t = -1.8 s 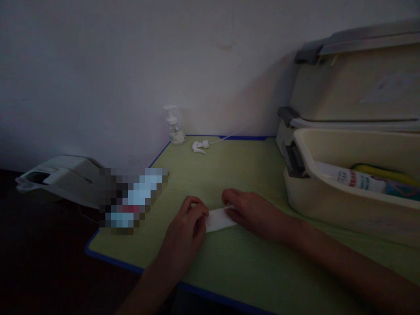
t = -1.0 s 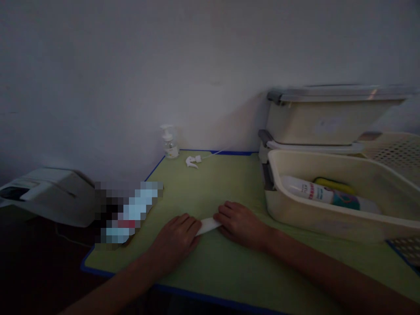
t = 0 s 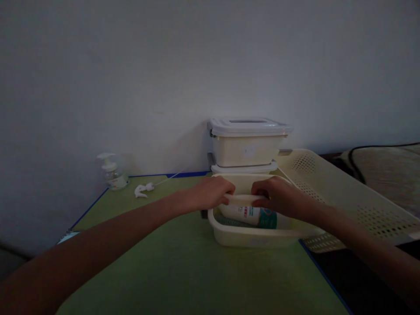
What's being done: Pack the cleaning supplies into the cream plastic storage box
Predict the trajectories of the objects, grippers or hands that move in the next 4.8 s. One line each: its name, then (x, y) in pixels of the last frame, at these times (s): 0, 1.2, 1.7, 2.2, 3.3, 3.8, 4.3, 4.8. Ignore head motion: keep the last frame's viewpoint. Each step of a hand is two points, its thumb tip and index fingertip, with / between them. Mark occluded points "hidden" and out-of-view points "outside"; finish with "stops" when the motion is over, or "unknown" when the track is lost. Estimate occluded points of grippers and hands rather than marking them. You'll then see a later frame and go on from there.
folded white cloth: (242, 199) (237, 229) (238, 230) (237, 232) (242, 227) stops
left hand: (225, 201)/(225, 199) (224, 215)/(223, 216) (230, 218)/(227, 217) (226, 212)/(224, 218) (156, 183)/(158, 177) (137, 195)/(131, 188) (144, 196)/(135, 186) (150, 196)/(136, 185)
right hand: (256, 202)/(256, 202) (253, 237)/(248, 232) (247, 223)/(246, 225) (248, 228)/(248, 228) unknown

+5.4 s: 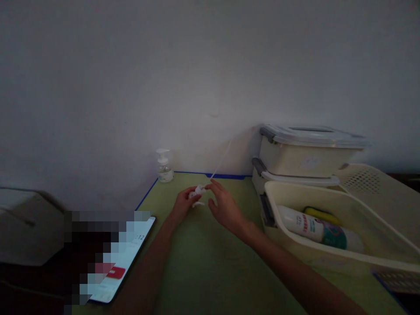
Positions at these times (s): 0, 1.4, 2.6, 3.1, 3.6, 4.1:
white spray nozzle with tube: (198, 191) (285, 210) (291, 238) (289, 238) (294, 238) (290, 239)
left hand: (202, 194)/(201, 189) (287, 213)/(294, 211) (293, 226)/(291, 231) stops
right hand: (208, 197)/(203, 189) (403, 227)/(382, 228) (348, 229)/(351, 234) (357, 239)/(343, 232) unknown

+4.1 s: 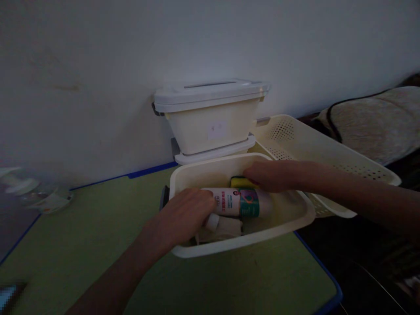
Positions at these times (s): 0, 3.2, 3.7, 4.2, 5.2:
clear pump bottle: (37, 194) (12, 192) (41, 186) (43, 179) (226, 160)
left hand: (208, 210)/(207, 214) (24, 195)/outside (41, 184)/(36, 183) (61, 180)/(44, 181) (224, 186)/(211, 158)

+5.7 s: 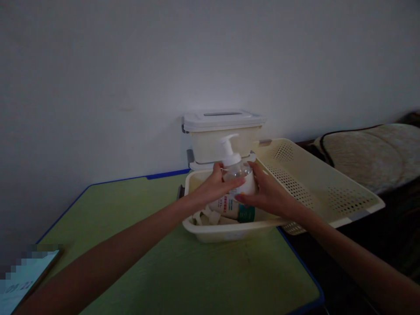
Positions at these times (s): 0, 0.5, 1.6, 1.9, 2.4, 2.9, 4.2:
clear pump bottle: (238, 172) (237, 182) (237, 188) stops
left hand: (242, 178)/(231, 166) (218, 183)/(217, 175) (215, 194)/(219, 188) (211, 200)/(218, 180) (208, 196)/(211, 185) (208, 195)/(213, 180) (196, 163)/(192, 150)

